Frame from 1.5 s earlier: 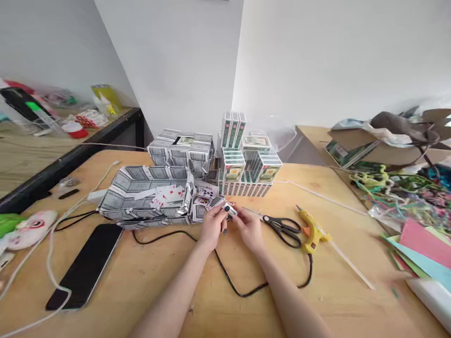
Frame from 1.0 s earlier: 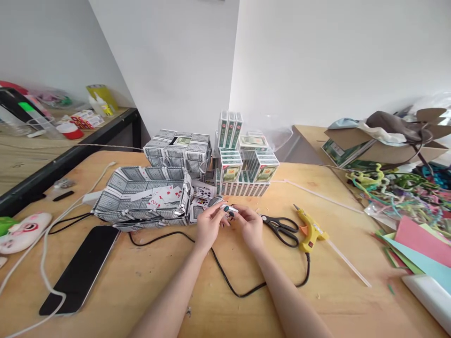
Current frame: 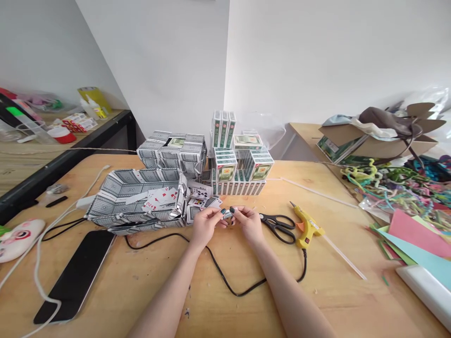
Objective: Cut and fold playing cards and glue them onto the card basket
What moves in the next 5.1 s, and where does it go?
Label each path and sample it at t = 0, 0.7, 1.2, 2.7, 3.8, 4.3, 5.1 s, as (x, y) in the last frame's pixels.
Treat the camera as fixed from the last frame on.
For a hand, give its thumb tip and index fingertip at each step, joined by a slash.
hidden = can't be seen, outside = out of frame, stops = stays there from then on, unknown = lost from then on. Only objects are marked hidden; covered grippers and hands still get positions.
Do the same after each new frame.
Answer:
red-suit playing card: (227, 213) (234, 213) (235, 215) (234, 219) (235, 222) (233, 222) (229, 217)
left hand: (224, 213)/(225, 215) (231, 216)/(231, 220) (235, 221)/(235, 223) (233, 218)/(231, 228) (237, 222)/(232, 233) (233, 219)/(232, 228) (230, 216)/(229, 224)
right hand: (234, 210)/(232, 211) (238, 210)/(233, 205) (235, 209)/(231, 207) (236, 211)/(232, 208) (235, 210)/(241, 222) (234, 213)/(237, 223) (228, 215)/(229, 222)

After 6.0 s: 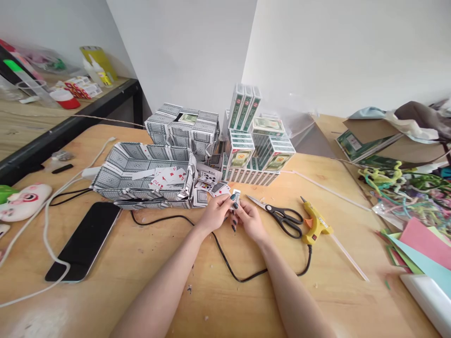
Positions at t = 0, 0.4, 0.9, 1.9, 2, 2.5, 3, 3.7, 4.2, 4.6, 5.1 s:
left hand: (235, 199)/(228, 209) (230, 195)/(225, 210) (235, 201)/(229, 211) (237, 200)/(236, 196) (238, 201)/(238, 195) (240, 200)/(241, 196) (240, 201)/(244, 199) (235, 202)/(229, 216) (235, 200)/(241, 200) (237, 199)/(242, 196) (232, 198)/(237, 196)
right hand: (236, 205)/(234, 213) (234, 208)/(238, 216) (233, 206)/(238, 216) (235, 206)/(235, 215) (237, 205)/(235, 213) (235, 203)/(233, 214) (233, 204)/(233, 215) (241, 199)/(240, 209) (242, 200)/(234, 202) (240, 202)/(233, 201) (236, 206)/(231, 204)

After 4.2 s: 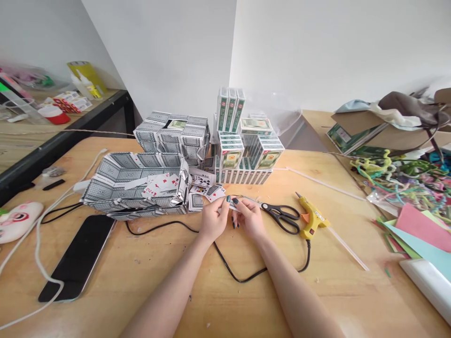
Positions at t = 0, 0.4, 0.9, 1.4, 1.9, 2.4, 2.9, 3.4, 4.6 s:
left hand: (229, 201)/(235, 201) (231, 201)/(237, 197) (226, 200)/(232, 197) (220, 196)/(226, 199) (224, 195)/(228, 189) (228, 196)/(229, 190) (226, 198)/(228, 192) (227, 199)/(227, 194) (228, 200)/(226, 209)
right hand: (236, 201)/(229, 203) (234, 203)/(228, 203) (231, 207)/(226, 206) (231, 211)/(224, 206) (234, 202)/(231, 199) (226, 207)/(229, 202) (227, 209)/(225, 206) (229, 209)/(225, 206) (235, 200)/(234, 207)

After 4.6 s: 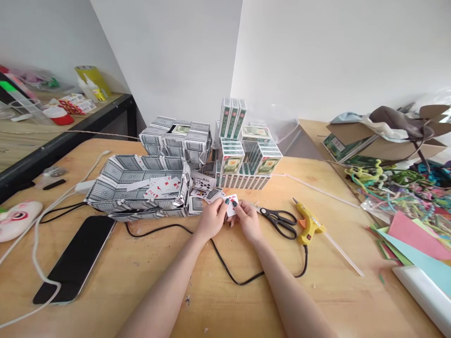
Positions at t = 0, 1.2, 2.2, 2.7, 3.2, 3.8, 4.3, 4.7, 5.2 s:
red-suit playing card: (231, 205) (232, 203) (222, 196) (228, 201) stops
black-handled scissors: (275, 219) (273, 217) (248, 246) (243, 237) (238, 231) stops
left hand: (228, 204)/(226, 213) (228, 200)/(224, 213) (218, 194)/(219, 201) (225, 200)/(221, 209) (220, 198)/(217, 208) (221, 199)/(218, 208) (221, 199)/(218, 209) (223, 200)/(219, 209) (224, 199)/(225, 206)
right hand: (235, 203)/(234, 210) (288, 227)/(280, 219) (262, 255)/(249, 261) (251, 241)/(242, 247) (246, 238)/(237, 242) stops

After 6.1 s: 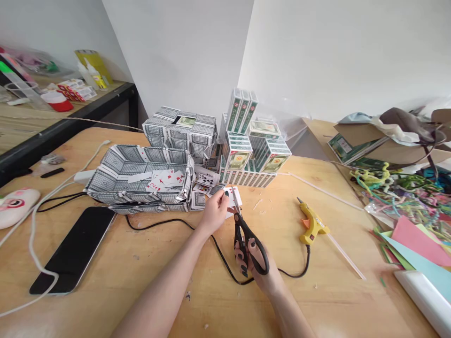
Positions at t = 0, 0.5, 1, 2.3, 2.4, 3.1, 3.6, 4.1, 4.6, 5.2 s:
black-handled scissors: (245, 232) (244, 233) (244, 232) (242, 234) (242, 234) (245, 233) (256, 232) (269, 220) (277, 222) (277, 222)
left hand: (229, 196)/(230, 201) (229, 196)/(230, 202) (229, 196)/(230, 202) (231, 195)/(234, 194) (231, 195)/(233, 196) (235, 200)/(239, 199) (221, 192)/(228, 189) (231, 196)/(234, 201) (238, 202)/(234, 214) (228, 194)/(227, 195)
right hand: (250, 239)/(239, 248) (248, 241)/(239, 250) (248, 240)/(240, 251) (242, 241)/(238, 253) (242, 241)/(238, 252) (243, 238)/(240, 250) (262, 235)/(247, 247) (271, 227)/(276, 223) (263, 213)/(261, 212) (237, 199)/(237, 198)

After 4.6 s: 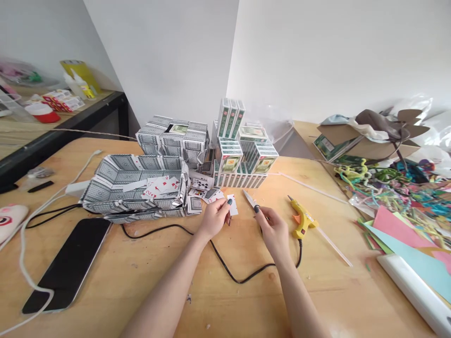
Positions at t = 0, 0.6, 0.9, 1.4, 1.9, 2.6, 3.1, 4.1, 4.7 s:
cut strip of playing card: hidden hidden hidden hidden hidden hidden (246, 198) (232, 200) (230, 200)
left hand: (233, 203)/(229, 215) (223, 197)/(222, 198) (225, 201)/(225, 204) (222, 198)/(225, 202) (226, 202)/(228, 198) (230, 205)/(227, 213) (235, 209)/(232, 219) (226, 200)/(225, 209) (228, 199)/(234, 199)
right hand: (257, 212)/(255, 211) (232, 201)/(231, 200) (231, 200)/(228, 202) (236, 198)/(235, 198) (235, 197)/(234, 197) (234, 200)/(236, 205) (247, 193)/(248, 200) (236, 200)/(231, 199) (230, 202)/(229, 209)

